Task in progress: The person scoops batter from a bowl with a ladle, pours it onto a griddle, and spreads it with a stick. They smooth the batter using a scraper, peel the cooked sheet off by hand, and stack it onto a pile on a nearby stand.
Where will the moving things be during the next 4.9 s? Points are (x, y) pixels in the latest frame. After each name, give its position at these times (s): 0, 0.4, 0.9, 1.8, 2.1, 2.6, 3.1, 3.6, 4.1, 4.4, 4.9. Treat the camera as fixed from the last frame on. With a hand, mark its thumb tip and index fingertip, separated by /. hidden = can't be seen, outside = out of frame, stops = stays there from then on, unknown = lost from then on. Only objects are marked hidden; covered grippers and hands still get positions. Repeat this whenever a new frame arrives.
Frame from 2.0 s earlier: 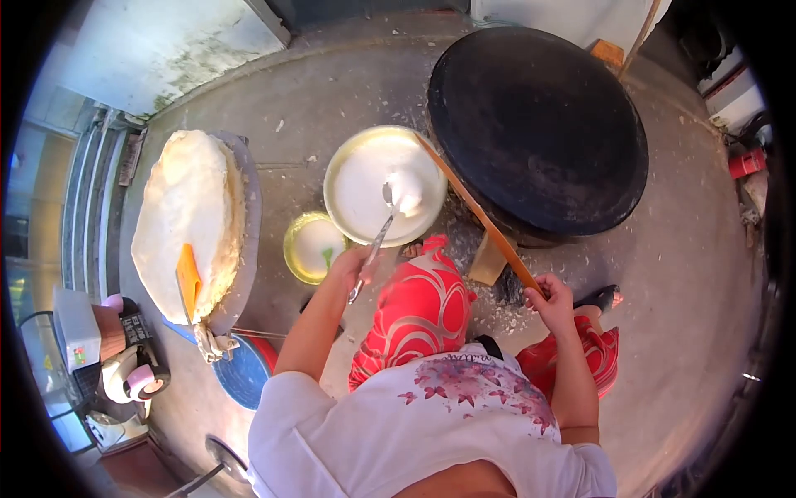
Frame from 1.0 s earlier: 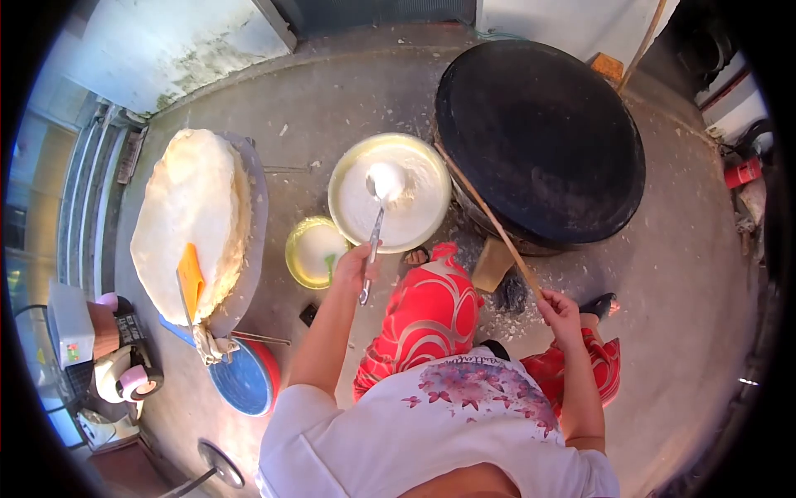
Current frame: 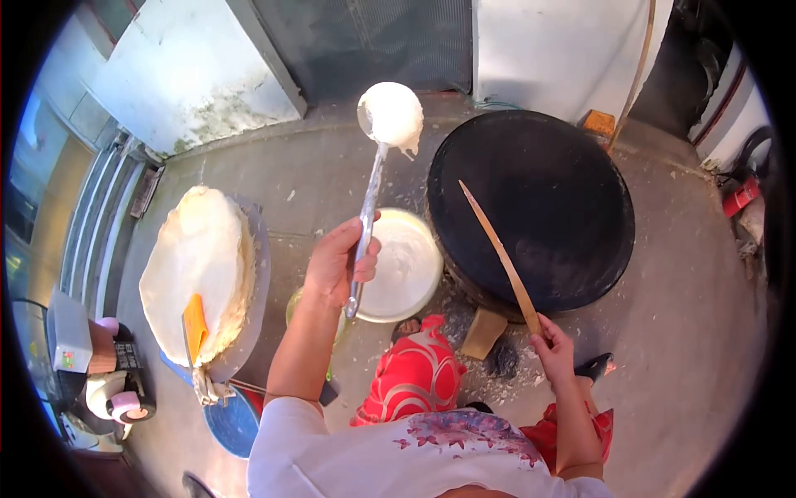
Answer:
metal ladle: (373, 187) (440, 184) (440, 199) (446, 147) (422, 167) (381, 274) (383, 282) (381, 285) (382, 284) (377, 292) (369, 288)
flat wooden spreading stick: (505, 258) (512, 224) (497, 209) (495, 215) (471, 200) (507, 184) (508, 181) (523, 166) (531, 163) (513, 185) (568, 171)
left hand: (356, 222)/(375, 217) (437, 206)/(447, 208) (446, 233)/(443, 221) (437, 162)/(454, 160) (412, 188)/(431, 180) (372, 293)/(386, 286) (375, 300)/(387, 293) stops
right hand: (533, 338)/(537, 316) (546, 292)/(551, 266) (530, 269)/(529, 246) (534, 260)/(525, 237) (510, 250)/(507, 228) (532, 230)/(528, 208) (533, 224)/(529, 203) (537, 211)/(540, 192) (543, 202)/(545, 180) (535, 233)/(532, 211) (567, 211)/(578, 190)

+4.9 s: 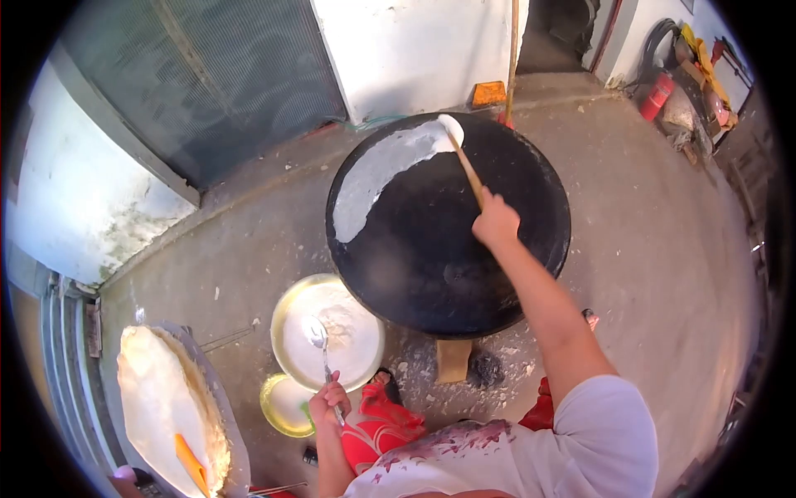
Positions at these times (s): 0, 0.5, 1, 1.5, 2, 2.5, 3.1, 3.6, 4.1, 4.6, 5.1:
metal ladle: (318, 373) (322, 370) (305, 378) (309, 368) (291, 380) (317, 373) (315, 374) (313, 375) (311, 376) stops
flat wooden spreading stick: (469, 171) (447, 168) (499, 174) (527, 194) (537, 184) (516, 185) (490, 189) (455, 208) (473, 203) (424, 242) (461, 242)
left hand: (327, 382)/(334, 373) (326, 381)/(333, 371) (321, 384)/(328, 374) (312, 385)/(319, 374) (293, 401)/(301, 387) (316, 394)/(329, 382) (315, 397)/(327, 384) (315, 398)/(326, 386) (312, 399)/(325, 387) stops
right hand: (484, 213)/(488, 186) (464, 217)/(467, 194) (509, 236)/(516, 202) (535, 253)/(546, 229) (553, 209)/(547, 196) (530, 208)/(523, 203) (508, 219)/(503, 211) (486, 239)/(481, 229) (502, 242)/(499, 230) (469, 262)/(462, 253) (498, 278)/(493, 267)

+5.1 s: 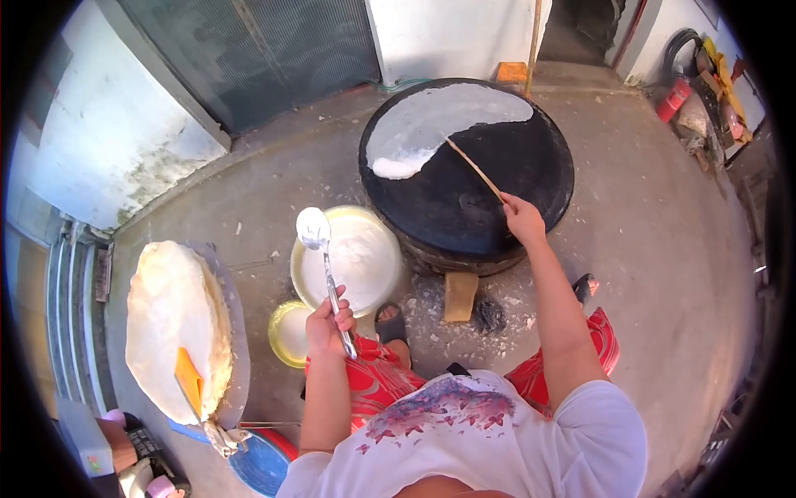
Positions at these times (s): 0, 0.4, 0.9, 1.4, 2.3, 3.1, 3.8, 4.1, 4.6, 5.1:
metal ladle: (328, 276) (326, 282) (318, 287) (315, 288) (319, 286) (334, 280) (348, 275) (355, 270) (364, 261) (373, 253)
flat wooden spreading stick: (476, 171) (442, 236) (367, 192) (398, 219) (437, 253) (467, 259) (555, 205) (555, 211) (562, 169) (558, 148)
left hand: (326, 298)/(340, 289) (323, 302)/(337, 292) (316, 307)/(330, 297) (312, 309)/(326, 299) (317, 304)/(331, 296) (328, 297)/(344, 289) (343, 293)/(356, 284) (348, 289)/(363, 280) (357, 277)/(372, 271) (367, 270)/(380, 263)
right hand: (507, 205)/(502, 196) (485, 282)/(482, 269) (379, 243)/(382, 212) (397, 265)/(407, 231) (438, 307)/(447, 272) (483, 297)/(486, 274) (564, 255)/(565, 235) (581, 260)/(577, 241) (587, 205)/(578, 188) (580, 177)/(569, 162)

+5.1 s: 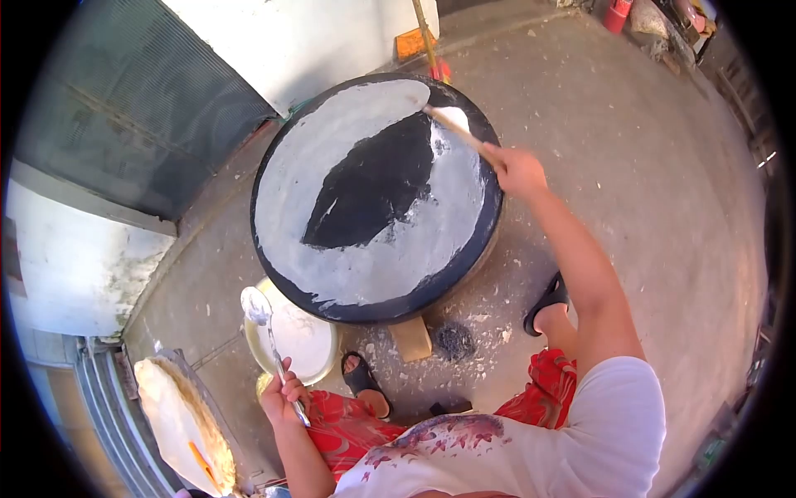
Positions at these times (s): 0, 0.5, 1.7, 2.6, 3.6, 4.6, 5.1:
metal ladle: (275, 352) (278, 345) (261, 371) (258, 376) hidden (258, 379) (261, 380)
flat wooden spreading stick: (466, 137) (449, 94) (386, 179) (350, 223) (378, 237) (446, 210) (480, 206)
left hand: (273, 371)/(284, 359) (277, 368)/(288, 355) (263, 392)/(273, 381) (264, 396)/(273, 385) unknown
right hand: (510, 166)/(488, 150) (480, 128)/(476, 115) (425, 208)/(421, 197) (398, 238)/(392, 229) (423, 286)/(408, 261) (471, 258)/(472, 234) (502, 257)/(497, 243)

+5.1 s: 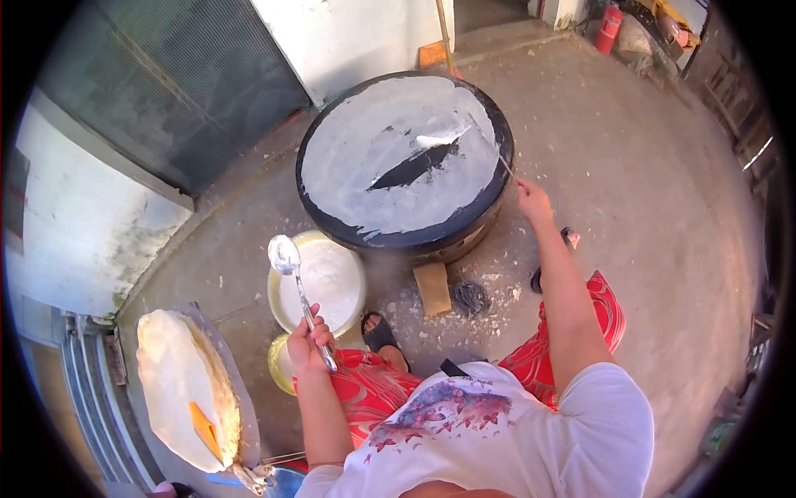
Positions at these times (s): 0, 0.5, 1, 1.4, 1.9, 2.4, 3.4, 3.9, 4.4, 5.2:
metal ladle: (303, 299) (301, 300) (301, 304) (299, 305) (303, 303) (303, 301) (361, 271) (370, 252) (275, 285) (312, 320)
flat wooden spreading stick: (498, 154) (422, 195) (395, 232) (432, 222) (482, 189) (478, 198) (423, 236) (408, 234) (391, 270) (443, 202)
left hand: (303, 316)/(315, 306) (303, 318)/(315, 308) (301, 319)/(314, 309) (301, 320)/(312, 311) (302, 319)/(314, 310) (303, 319)/(315, 309) (359, 296)/(370, 302) (364, 270)/(377, 269) (270, 306)/(289, 294) (280, 329)/(284, 325)
right hand: (515, 191)/(510, 184) (456, 217)/(452, 210) (436, 263)/(420, 246) (465, 252)/(451, 232) (504, 238)/(503, 216) (517, 225)/(511, 215) (455, 268)/(450, 256) (442, 270)/(433, 257) (434, 304)/(424, 280) (459, 228)/(454, 212)

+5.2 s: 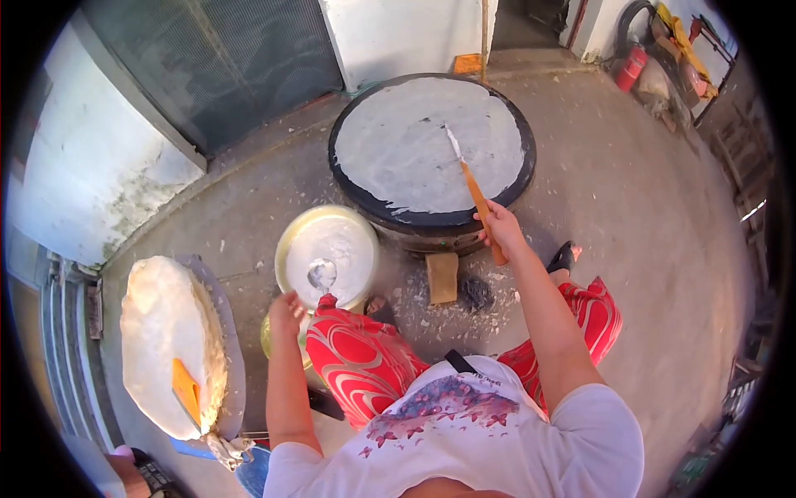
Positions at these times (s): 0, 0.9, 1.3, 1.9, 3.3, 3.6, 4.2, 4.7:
flat wooden spreading stick: (474, 189) (470, 178) (437, 147) (491, 167) (494, 209) (480, 184) (507, 222) (515, 178)
left hand: (289, 292)/(293, 290) (385, 210)/(394, 206) (382, 204)/(391, 201) (384, 204)/(393, 201) (395, 209)/(402, 206) stops
right hand: (486, 214)/(482, 201) (484, 194)/(480, 183) (449, 177)/(450, 169) (497, 185)/(494, 176) (508, 230)/(502, 219) (490, 226)/(492, 207) (512, 248)/(507, 235) (532, 212)/(530, 200)

